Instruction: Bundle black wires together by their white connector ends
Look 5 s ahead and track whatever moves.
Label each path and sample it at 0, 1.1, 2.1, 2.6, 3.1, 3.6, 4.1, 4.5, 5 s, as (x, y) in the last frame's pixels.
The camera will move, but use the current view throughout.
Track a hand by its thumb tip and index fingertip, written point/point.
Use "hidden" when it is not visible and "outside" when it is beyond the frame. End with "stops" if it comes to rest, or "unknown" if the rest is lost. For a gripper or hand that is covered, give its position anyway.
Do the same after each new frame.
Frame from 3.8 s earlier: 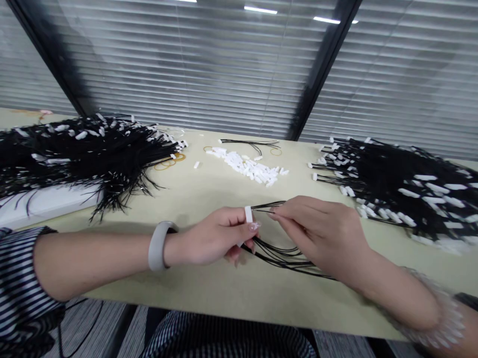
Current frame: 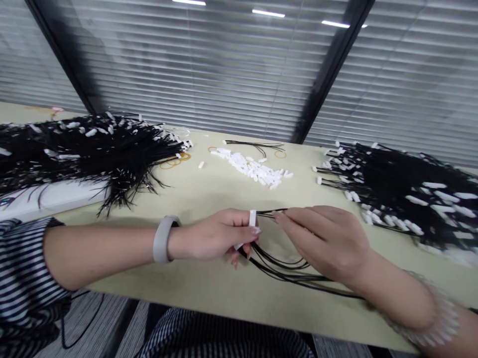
black wire bundle with white connectors: (273, 251) (265, 209) (276, 234) (276, 237) (274, 241) (277, 241) (278, 211) (291, 207) (295, 215)
left hand: (264, 231)/(255, 244) (253, 202)/(249, 213) (264, 220)/(256, 236) (265, 225)/(256, 240) (265, 229)/(254, 245) (266, 225)/(255, 241) (256, 208)/(253, 220) (260, 216)/(259, 227) (263, 225)/(260, 240)
right hand: (287, 224)/(283, 227) (289, 214)/(289, 217) (297, 216)/(297, 223) (293, 217)/(297, 231) (290, 217)/(283, 221) (293, 212)/(286, 209) (279, 223)/(273, 223) (273, 234)/(260, 236) (269, 239)/(265, 250)

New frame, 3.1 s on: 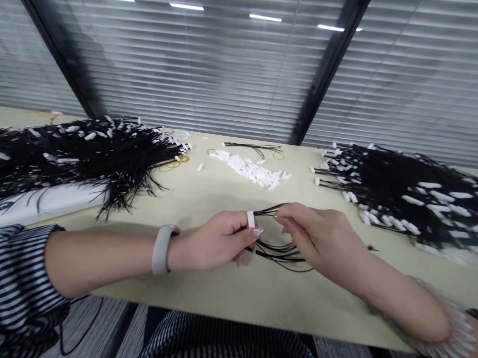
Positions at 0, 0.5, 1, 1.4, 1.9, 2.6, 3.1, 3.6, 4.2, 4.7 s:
black wire bundle with white connectors: (272, 243) (274, 242) (276, 212) (288, 209) (292, 216) (291, 213) (292, 215) (283, 207) (270, 200) (276, 217)
left hand: (263, 231)/(252, 247) (264, 227)/(253, 242) (254, 210)/(252, 222) (257, 218)/(257, 229) (261, 227)/(258, 242) (259, 222)/(252, 236) (262, 224)/(258, 238) (257, 215)/(252, 228) (250, 203)/(247, 216) (257, 213)/(253, 228)
right hand: (287, 219)/(280, 222) (290, 213)/(284, 210) (277, 224)/(271, 224) (270, 235)/(258, 238) (267, 240)/(263, 252) (272, 237)/(254, 248) (271, 237)/(255, 250) (288, 216)/(289, 226) (303, 189)/(295, 182) (315, 212)/(300, 195)

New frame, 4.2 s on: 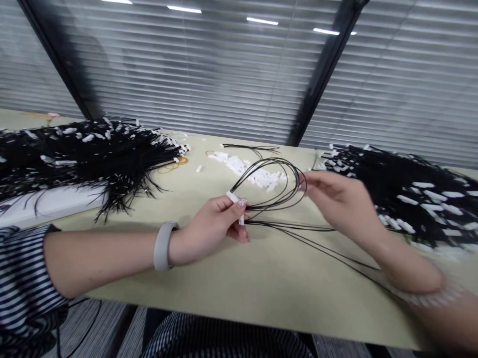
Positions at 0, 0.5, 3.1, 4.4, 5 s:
black wire bundle with white connectors: (269, 201) (274, 217) (277, 242) (268, 209) (270, 206)
left hand: (249, 204)/(247, 216) (256, 213)/(252, 229) (264, 228)/(258, 242) (251, 207)/(251, 223) (250, 210)/(252, 223)
right hand: (301, 190)/(293, 183) (313, 212)/(298, 196) (303, 224)/(290, 228) (277, 233)/(279, 239) (274, 232)/(280, 247)

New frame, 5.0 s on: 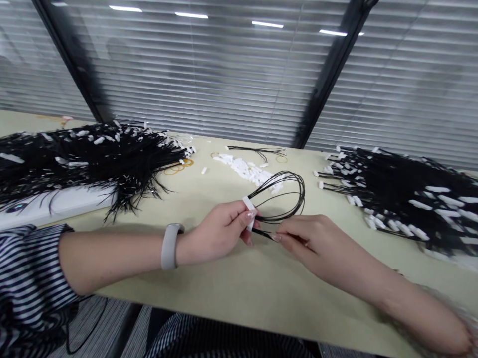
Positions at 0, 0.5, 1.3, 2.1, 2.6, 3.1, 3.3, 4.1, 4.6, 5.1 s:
black wire bundle with white connectors: (275, 209) (278, 209) (279, 215) (283, 235) (283, 238) (282, 239) (283, 241) (282, 217) (281, 206) (283, 206)
left hand: (254, 212)/(257, 225) (255, 213)/(255, 228) (258, 211)/(253, 230) (263, 227)/(256, 245) (263, 231)/(257, 249) (264, 233)/(257, 250) (262, 234)/(258, 252) (255, 210)/(255, 225) (250, 201)/(252, 216) (253, 203)/(253, 220)
right hand: (279, 235)/(285, 251) (281, 230)/(286, 244) (423, 168)/(405, 133) (296, 231)/(309, 250) (292, 235)/(296, 251) (294, 236)/(297, 253) (296, 235)/(292, 250) (322, 192)/(320, 199) (282, 236)/(294, 254) (283, 234)/(284, 250)

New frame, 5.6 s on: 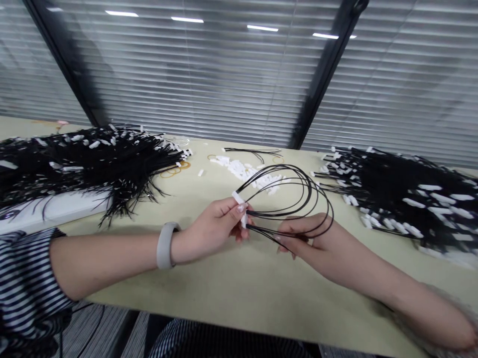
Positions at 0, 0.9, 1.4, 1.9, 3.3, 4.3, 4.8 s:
black wire bundle with white connectors: (280, 209) (290, 221) (270, 202) (274, 211) (281, 234) (282, 235) (278, 240)
left hand: (249, 206)/(250, 221) (256, 212)/(253, 223) (242, 198)/(243, 209) (248, 205)/(250, 219) (261, 223)/(259, 237) (262, 227)/(257, 241) (262, 231)/(253, 249)
right hand: (279, 239)/(281, 257) (270, 238)/(264, 245) (314, 196)/(304, 188) (317, 220)/(306, 203) (302, 235)/(303, 247) (303, 235)/(318, 255) (286, 233)/(284, 244)

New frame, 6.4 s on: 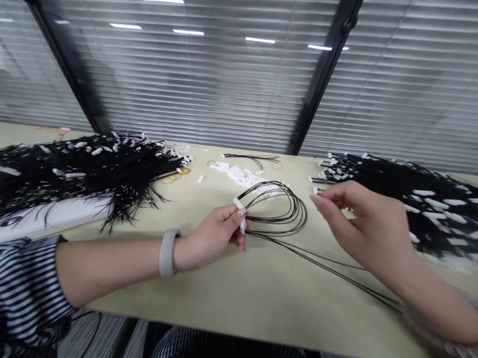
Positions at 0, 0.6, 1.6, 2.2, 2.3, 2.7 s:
black wire bundle with white connectors: (273, 216) (270, 215) (266, 211) (281, 233) stops
left hand: (247, 211)/(247, 226) (250, 212)/(250, 228) (245, 208)/(244, 223) (254, 229)/(259, 243) stops
right hand: (316, 201)/(323, 206) (275, 239)/(273, 248) (392, 181)/(382, 160) (300, 230)/(303, 243) (300, 231)/(303, 244) (297, 231)/(301, 247)

